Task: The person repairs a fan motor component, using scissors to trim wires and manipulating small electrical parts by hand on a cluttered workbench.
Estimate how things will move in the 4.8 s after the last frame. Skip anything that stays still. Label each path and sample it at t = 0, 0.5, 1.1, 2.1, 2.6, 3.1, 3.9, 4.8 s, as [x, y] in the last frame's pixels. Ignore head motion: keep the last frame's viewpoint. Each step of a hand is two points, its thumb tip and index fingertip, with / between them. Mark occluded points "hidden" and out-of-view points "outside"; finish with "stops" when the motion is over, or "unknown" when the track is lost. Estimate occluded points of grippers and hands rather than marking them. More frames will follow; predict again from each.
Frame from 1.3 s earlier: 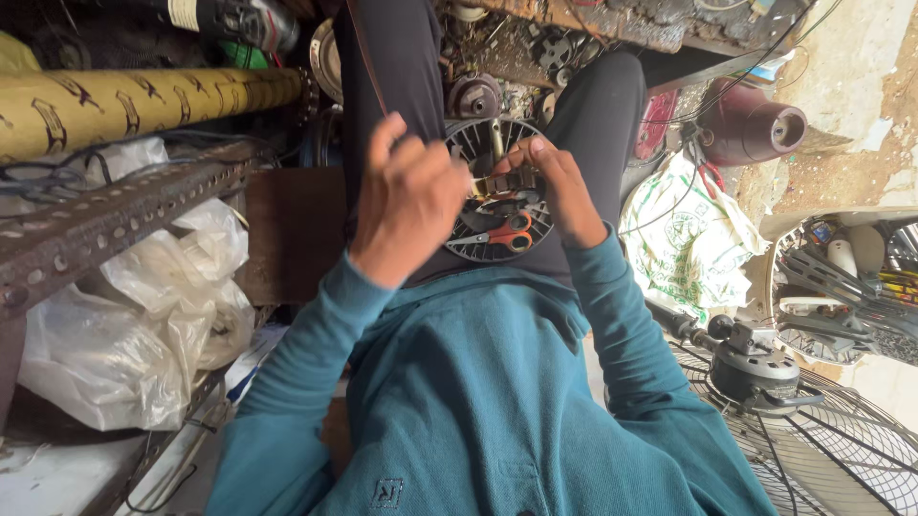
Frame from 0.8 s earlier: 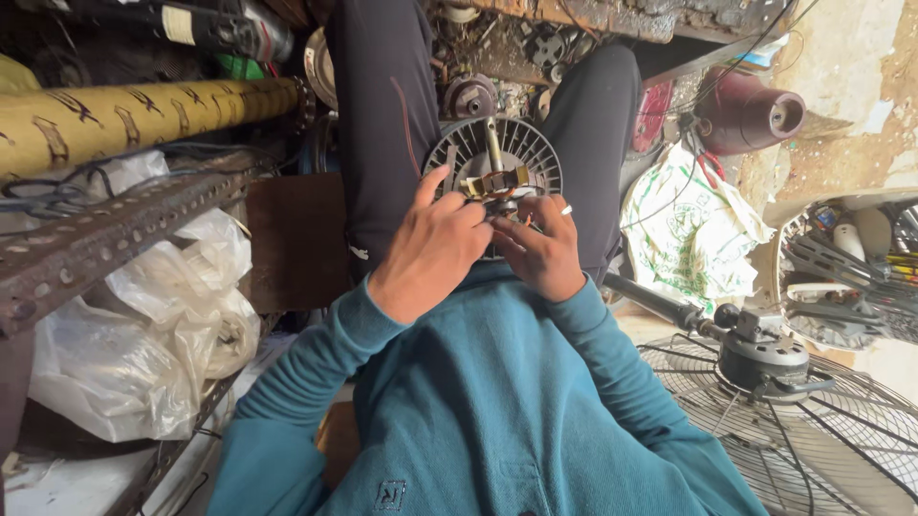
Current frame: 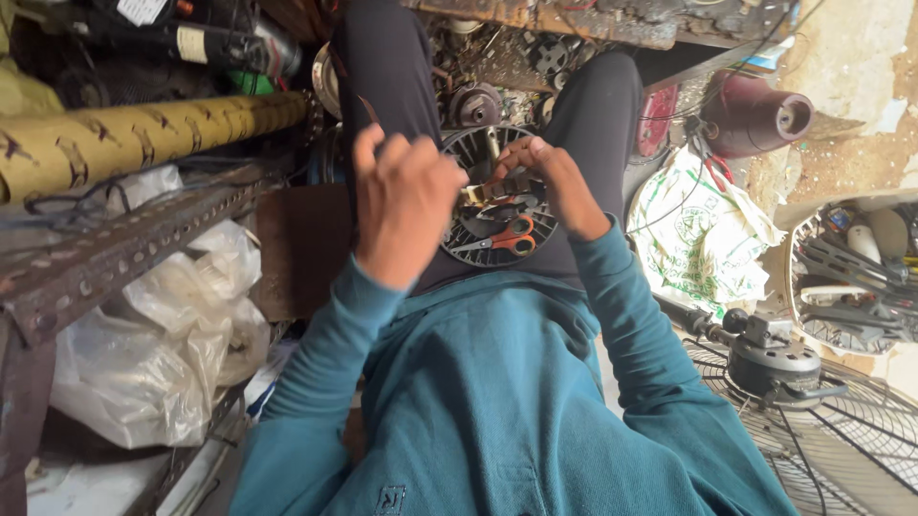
fan motor stator with metal shaft: [496, 189] [501, 189] [494, 192] [486, 189] [497, 186] [500, 186] [518, 220] [510, 208]
thin copper wire: [364, 106] [382, 101] [391, 55] [373, 108] [390, 107] hidden hidden [403, 98]
left hand: [459, 175]/[444, 183] [488, 239]/[485, 240] [477, 152]/[467, 149] [474, 223]/[472, 226] [485, 246]/[478, 251] [517, 133]/[503, 136] [522, 274]/[520, 260] [509, 253]/[509, 237]
right hand: [539, 139]/[503, 165] [506, 243]/[502, 225] [544, 172]/[512, 179] [529, 159]/[490, 180] [497, 241]/[497, 221] [515, 206]/[520, 214] [553, 189]/[526, 202] [523, 217]/[536, 199]

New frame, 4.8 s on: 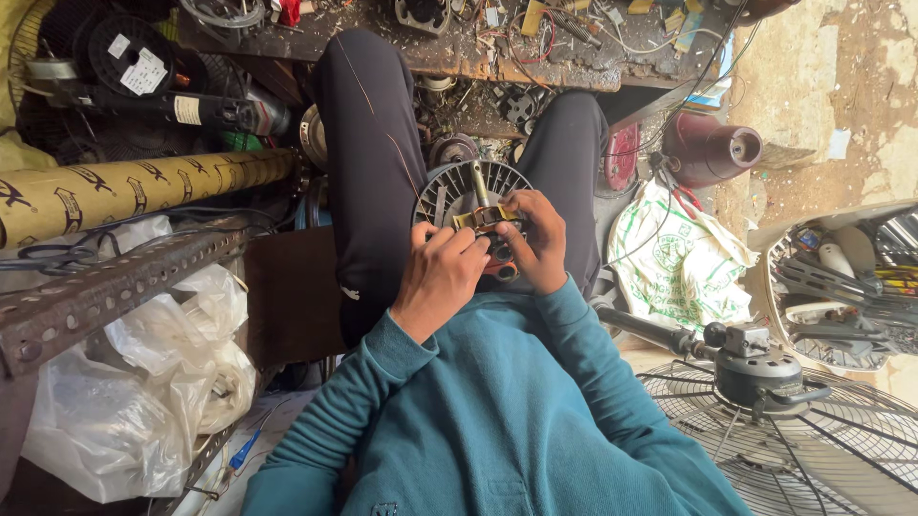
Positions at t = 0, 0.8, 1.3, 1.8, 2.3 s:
thin copper wire: [380, 123] [381, 125] [380, 127] [410, 141] [399, 141]
left hand: [487, 258]/[486, 243] [483, 249]/[482, 235] [482, 248]/[481, 234] [487, 258]/[480, 259] [480, 265]/[475, 269]
right hand: [498, 224]/[507, 206] [495, 221]/[502, 206] [490, 222]/[502, 190] [495, 252]/[495, 237] [492, 271]/[478, 245]

